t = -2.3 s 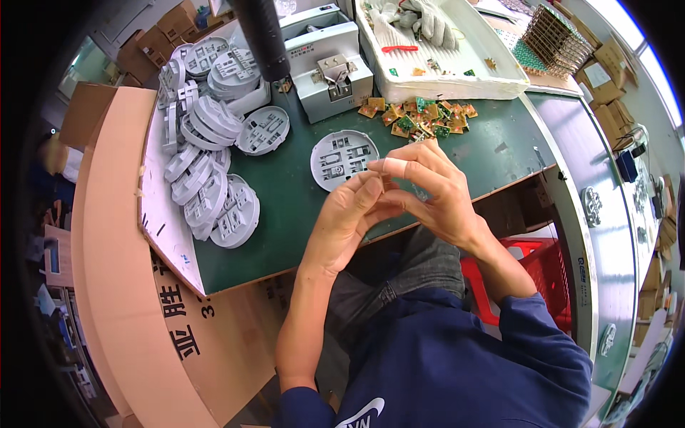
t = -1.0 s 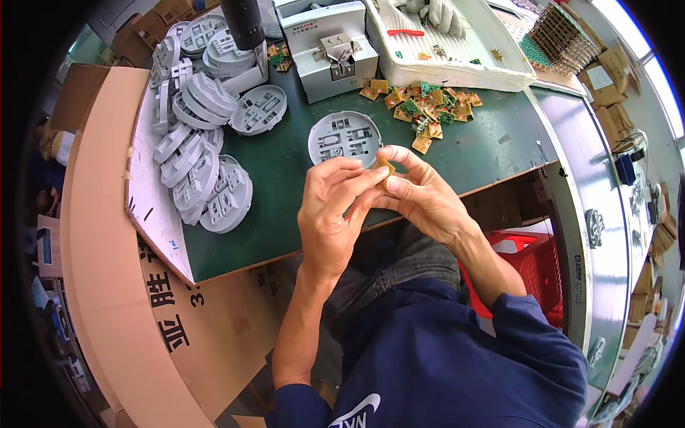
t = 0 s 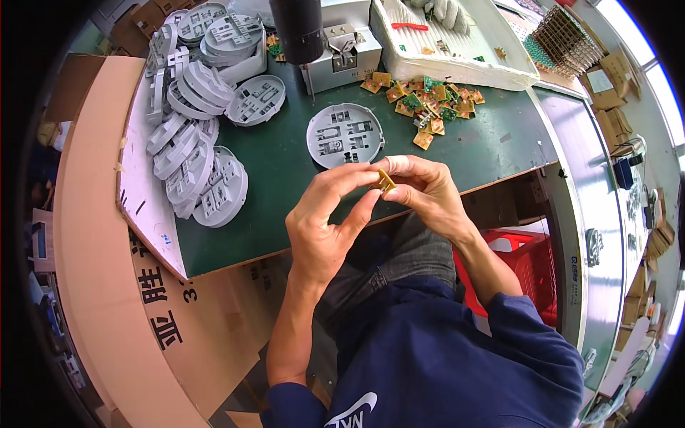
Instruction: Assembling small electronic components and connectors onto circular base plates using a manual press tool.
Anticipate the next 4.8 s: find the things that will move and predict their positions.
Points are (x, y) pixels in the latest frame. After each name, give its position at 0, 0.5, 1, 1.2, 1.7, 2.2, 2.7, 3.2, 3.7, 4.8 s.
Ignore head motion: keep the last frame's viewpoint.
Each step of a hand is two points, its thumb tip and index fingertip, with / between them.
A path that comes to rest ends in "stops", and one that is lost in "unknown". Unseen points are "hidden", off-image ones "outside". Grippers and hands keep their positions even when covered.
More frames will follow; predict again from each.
small green and tan circuit board: (385, 181) (371, 125) (341, 115) stops
black hanging electric screwdriver: (299, 29) (299, 29) (299, 29) (299, 29) (299, 29) (327, 1) (342, 1) (345, 27) (343, 31) (327, 19)
left hand: (373, 191)/(370, 177) (371, 178)/(321, 117) (378, 161)/(326, 109) (377, 164)/(328, 117) stops
right hand: (382, 198)/(372, 169) (378, 142)/(374, 114) (349, 120)/(341, 101) (351, 121)/(342, 102) (354, 78)/(342, 49) outside outside (307, 18)/(322, 21) (303, 23)/(317, 24) (279, 7)/(298, 0)

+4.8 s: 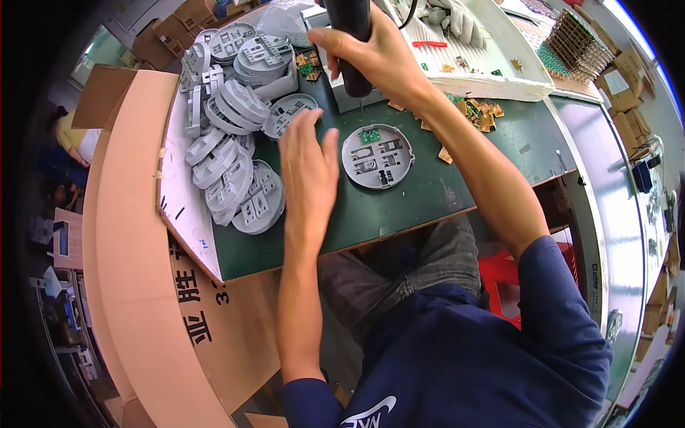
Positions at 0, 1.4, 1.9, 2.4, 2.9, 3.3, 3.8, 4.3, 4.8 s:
round grey plastic base plate: (377, 156) (594, 144) (600, 221) stops
black hanging electric screwdriver: (352, 43) (298, 32) stops
round grey plastic base plate: (289, 112) (326, 160) (360, 180) (368, 170) (368, 164) stops
small green and tan circuit board: (445, 155) (445, 155) (445, 155) (453, 155) (423, 174) (413, 176) stops
left hand: (340, 133)/(318, 115) (347, 190)/(320, 150) (370, 223)/(355, 151) (399, 208)/(329, 165) (403, 171)/(423, 162) (391, 172)/(413, 170) (387, 180)/(408, 187) (407, 185)/(407, 173) (399, 191)/(397, 178)
right hand: (309, 35)/(325, 27) (610, 153)/(603, 147) (557, 147)/(552, 133) (448, 164)/(451, 148) (423, 192)/(420, 152) (411, 191)/(414, 151) (416, 191)/(395, 171) (417, 195)/(402, 166) (417, 190)/(399, 166)

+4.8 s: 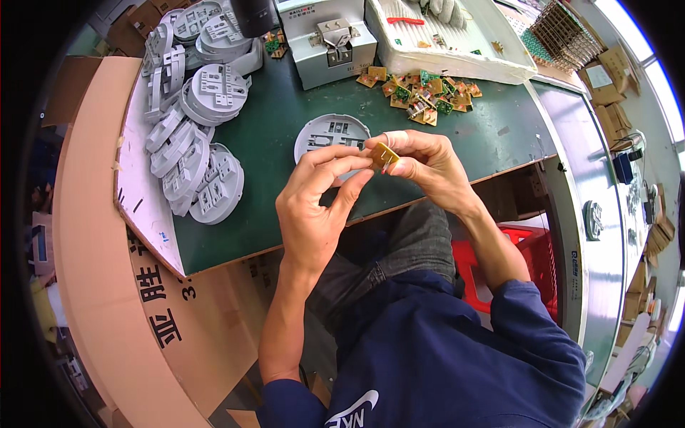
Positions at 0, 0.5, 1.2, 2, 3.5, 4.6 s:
round grey plastic base plate: (332, 140) (332, 140) (341, 154) (341, 154) (341, 155) (324, 157)
small green and tan circuit board: (384, 156) (377, 150) (336, 125) (332, 126) (338, 128) (323, 124)
left hand: (366, 173)/(364, 158) (368, 179)/(351, 148) (371, 173)/(318, 126) (371, 174)/(323, 130) (367, 179)/(324, 130) (345, 175)/(304, 134)
right hand: (386, 171)/(367, 145) (382, 157)/(365, 129) (341, 132)/(336, 111) (367, 138)/(343, 123) (370, 139)/(351, 128) (396, 142)/(370, 106)

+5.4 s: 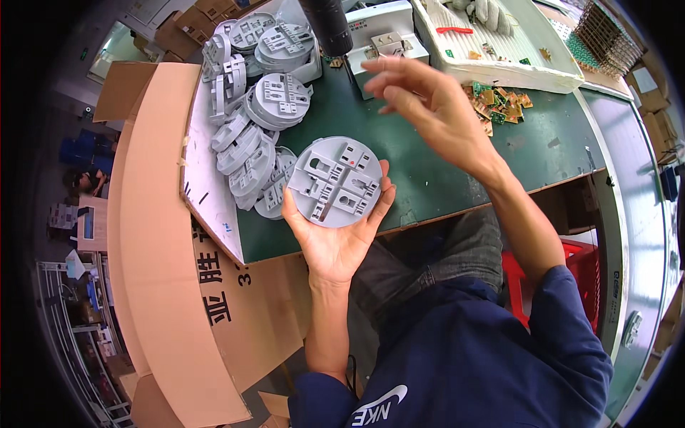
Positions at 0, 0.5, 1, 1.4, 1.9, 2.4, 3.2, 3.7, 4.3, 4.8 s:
round grey plastic base plate: (335, 182) (388, 171) (389, 171) (372, 166) (372, 166) (372, 166) (372, 166) (372, 166) (372, 166) (387, 172)
small green and tan circuit board: (383, 144) (386, 148) (401, 146) (414, 144) (420, 151) (431, 161) (426, 164) (422, 163) (422, 141) (390, 140)
left hand: (281, 185)/(348, 150) (410, 191)/(359, 130) (418, 193)/(359, 129) (407, 169)/(382, 137) (422, 171)/(414, 148) (424, 174)/(411, 164) (421, 176)/(409, 166) (417, 176)/(405, 170) (419, 186)/(380, 148) (422, 187)/(372, 144)
right hand: (386, 90)/(365, 68) (407, 150)/(381, 142) (406, 147)/(383, 136) (425, 153)/(401, 131) (422, 169)/(418, 127) (430, 176)/(424, 141) (426, 177)/(419, 146) (420, 179)/(416, 149) (427, 160)/(421, 129) (404, 146)/(392, 127)

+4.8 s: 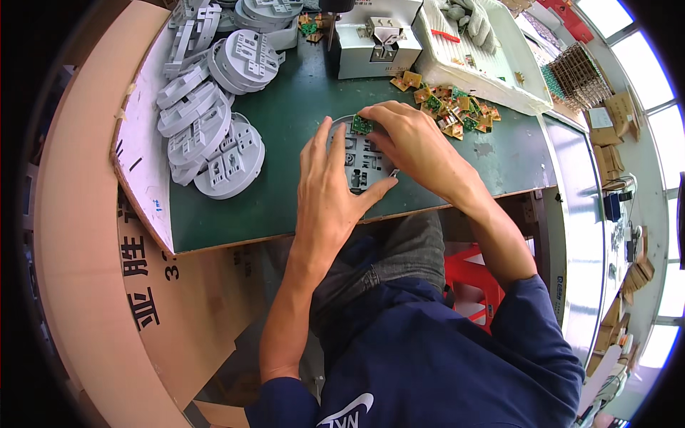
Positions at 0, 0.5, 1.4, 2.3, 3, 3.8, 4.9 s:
black hanging electric screwdriver: (336, 5) (336, 5) (336, 5) (336, 5) (336, 5) outside (404, 51)
right hand: (374, 134)/(365, 112) (378, 138)/(365, 112) (391, 142)/(372, 126) (396, 141)/(362, 125) (390, 57)/(383, 27) outside (370, 16)/outside

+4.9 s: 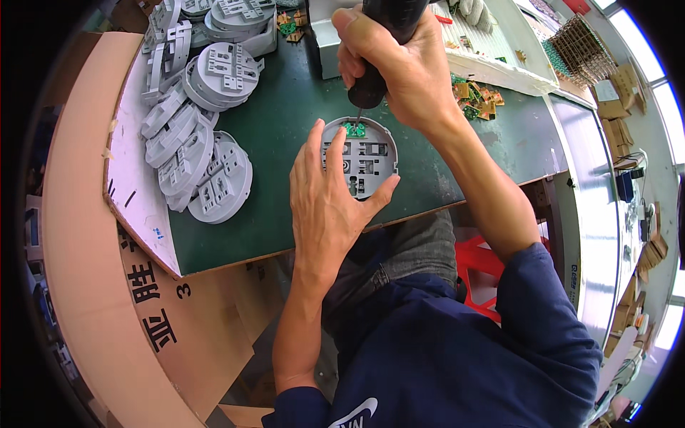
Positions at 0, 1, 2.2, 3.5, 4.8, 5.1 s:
black hanging electric screwdriver: (383, 45) (356, 54) outside stops
round grey plastic base plate: (360, 157) (361, 159) (352, 158) (581, 191) (608, 233) (608, 233)
round grey plastic base plate: (229, 70) (229, 70) (229, 70) (237, 111) (351, 148) (351, 148)
small green and tan circuit board: hidden hidden hidden hidden (455, 113) (424, 124)
left hand: (392, 179)/(338, 131) (391, 178)/(340, 132) (210, 101)/(170, 83) (228, 131)/(217, 119) (438, 133)/(427, 108) (421, 127)/(412, 126)
right hand: (335, 11)/outside (297, 40)/(297, 6) (329, 114)/(357, 33) (597, 186)/(601, 182) (460, 98)/(455, 102) (439, 127)/(437, 96)

